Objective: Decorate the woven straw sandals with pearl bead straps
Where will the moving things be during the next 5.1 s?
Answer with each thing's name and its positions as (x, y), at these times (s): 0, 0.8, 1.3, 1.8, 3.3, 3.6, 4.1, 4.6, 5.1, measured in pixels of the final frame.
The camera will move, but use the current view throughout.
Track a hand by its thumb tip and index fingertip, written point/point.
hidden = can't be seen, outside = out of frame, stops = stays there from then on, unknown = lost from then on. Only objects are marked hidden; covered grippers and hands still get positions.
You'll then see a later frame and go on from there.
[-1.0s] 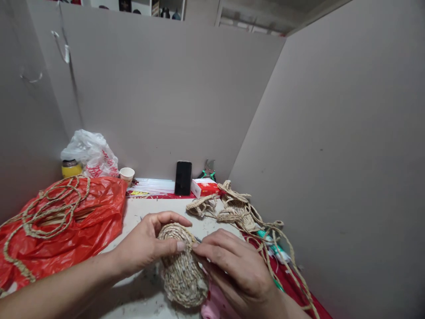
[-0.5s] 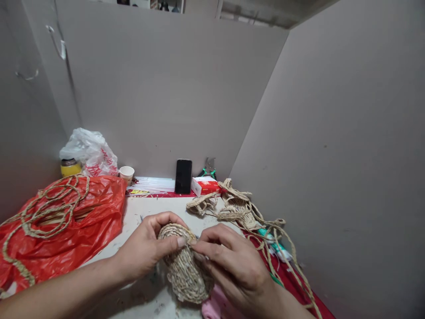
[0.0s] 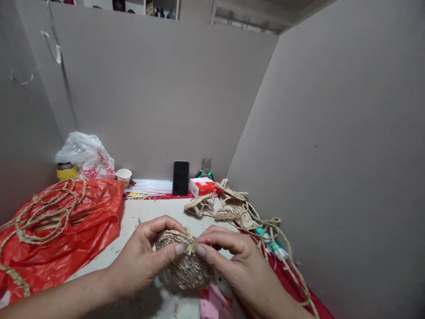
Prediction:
woven straw sandal with pearl strap: (183, 261) (167, 223) (170, 229) (176, 247) (178, 256) (177, 256) (180, 258) stops
pink hot glue gun: (214, 305) (214, 305) hidden hidden (208, 284) (208, 284) (213, 286) (199, 294) (198, 298)
left hand: (185, 247)/(185, 242) (166, 208)/(162, 202) (168, 214)/(165, 210) (177, 231)/(172, 226) (181, 238)/(177, 234) stops
right hand: (196, 246)/(195, 259) (239, 281)/(245, 292) unknown

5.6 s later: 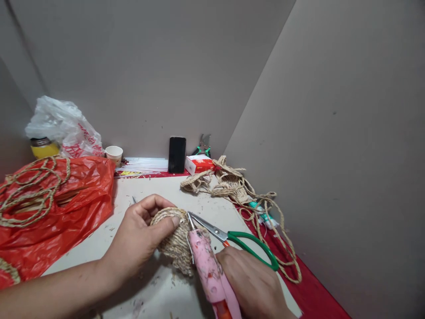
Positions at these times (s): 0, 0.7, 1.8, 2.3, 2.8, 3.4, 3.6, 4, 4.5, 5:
woven straw sandal with pearl strap: (178, 239) (170, 215) (179, 228) (173, 219) (171, 220) (171, 222) (172, 223) (173, 223) (171, 222) (165, 205)
pink hot glue gun: (211, 273) (197, 288) (185, 291) stops
large scissors with green and orange handles: (230, 237) (230, 237) (229, 240) (225, 234) (209, 235) (202, 234) (201, 233) (203, 234) (203, 232) (205, 236)
left hand: (182, 217)/(175, 215) (166, 195)/(159, 192) (174, 207)/(167, 203) (170, 204)/(163, 201) (169, 205)/(163, 202) (170, 205)/(163, 203) (169, 206)/(163, 204) (169, 206)/(163, 203) (165, 203)/(159, 201) (159, 194)/(153, 192)
right hand: (218, 280)/(215, 283) (212, 282)/(216, 296) (247, 259)/(229, 232) (253, 257)/(231, 228) (224, 253)/(213, 224) (216, 252)/(206, 224) (215, 251)/(206, 223) (218, 252)/(207, 223) (219, 249)/(207, 222) (224, 250)/(208, 224)

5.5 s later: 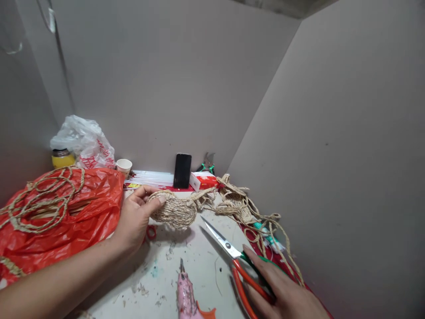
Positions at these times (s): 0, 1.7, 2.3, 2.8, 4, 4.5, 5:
woven straw sandal with pearl strap: (173, 211) (201, 238) (191, 235) (186, 222) (193, 229) (187, 227) (191, 230)
large scissors with green and orange handles: (235, 255) (271, 271) stops
left hand: (166, 198)/(159, 196) (183, 216)/(194, 226) (188, 223)/(196, 232) (182, 215)/(189, 219) (190, 233)/(195, 219) (189, 225)/(188, 204) (203, 244)/(194, 218)
right hand: (251, 280)/(243, 249) (211, 235)/(204, 236) (208, 229)/(203, 235) (204, 236)/(202, 253) (204, 254)/(203, 287) (216, 234)/(211, 237) (202, 247)/(205, 256)

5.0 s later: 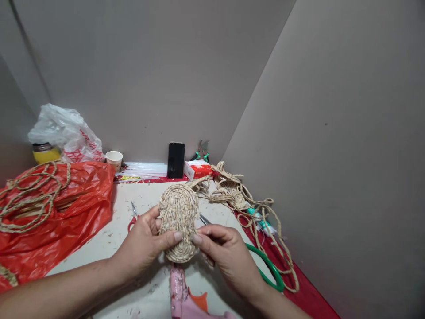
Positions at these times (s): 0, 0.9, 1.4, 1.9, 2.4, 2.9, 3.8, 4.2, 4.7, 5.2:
woven straw sandal with pearl strap: (179, 222) (181, 224) (182, 228) (195, 248) (178, 226) (175, 226) (179, 239) (179, 238) (178, 235) (181, 230)
left hand: (189, 236)/(182, 209) (188, 240)/(184, 223) (190, 247)/(188, 221) (198, 268)/(199, 245) (182, 233)/(186, 210) (181, 232)/(183, 212) (184, 238)/(193, 228) (185, 240)/(196, 230) (183, 236)/(187, 229) (189, 244)/(188, 246)
right hand: (189, 239)/(194, 246) (191, 242)/(219, 265) (191, 256)/(214, 274) (213, 254)/(217, 280) (222, 232)/(222, 254) (206, 247)/(203, 229) (195, 230)/(198, 234) (194, 233)/(200, 245) (200, 234)/(196, 236) (206, 226)/(205, 230)

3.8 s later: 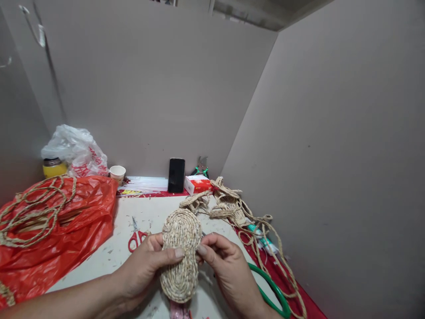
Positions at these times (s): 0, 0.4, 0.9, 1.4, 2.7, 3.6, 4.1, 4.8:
woven straw sandal with pearl strap: (181, 254) (180, 253) (179, 250) (182, 245) (183, 260) (182, 259) (180, 264) (190, 245)
left hand: (186, 254)/(194, 244) (186, 256)/(197, 245) (184, 251)/(188, 245) (190, 260)/(189, 263) (179, 239)/(178, 242) (180, 240)/(183, 232) (178, 236)/(185, 234) (187, 272)/(182, 216)
right hand: (196, 246)/(199, 250) (195, 248)/(200, 262) (200, 250)/(197, 252) (206, 242)/(205, 246) (200, 245)/(209, 270) (199, 251)/(192, 239) (197, 253)/(190, 252) (206, 236)/(202, 255)

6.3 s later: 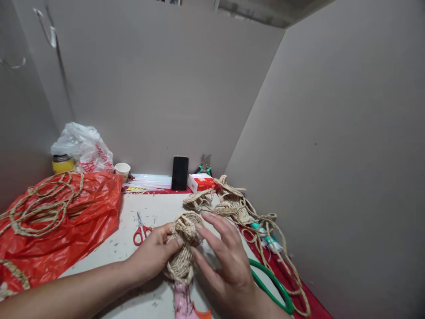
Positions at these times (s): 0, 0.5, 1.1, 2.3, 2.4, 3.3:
woven straw sandal with pearl strap: (184, 246) (184, 257) (180, 240) (192, 241) (191, 242) (199, 233)
left hand: (190, 240)/(196, 231) (193, 246)/(202, 235) (187, 231)/(192, 225) (185, 228)/(184, 229) (184, 230)/(183, 232) (180, 228)/(186, 221)
right hand: (203, 247)/(196, 229) (204, 248)/(191, 248) (203, 241)/(211, 209) (197, 238)/(189, 226) (196, 241)/(189, 228) (206, 230)/(197, 224)

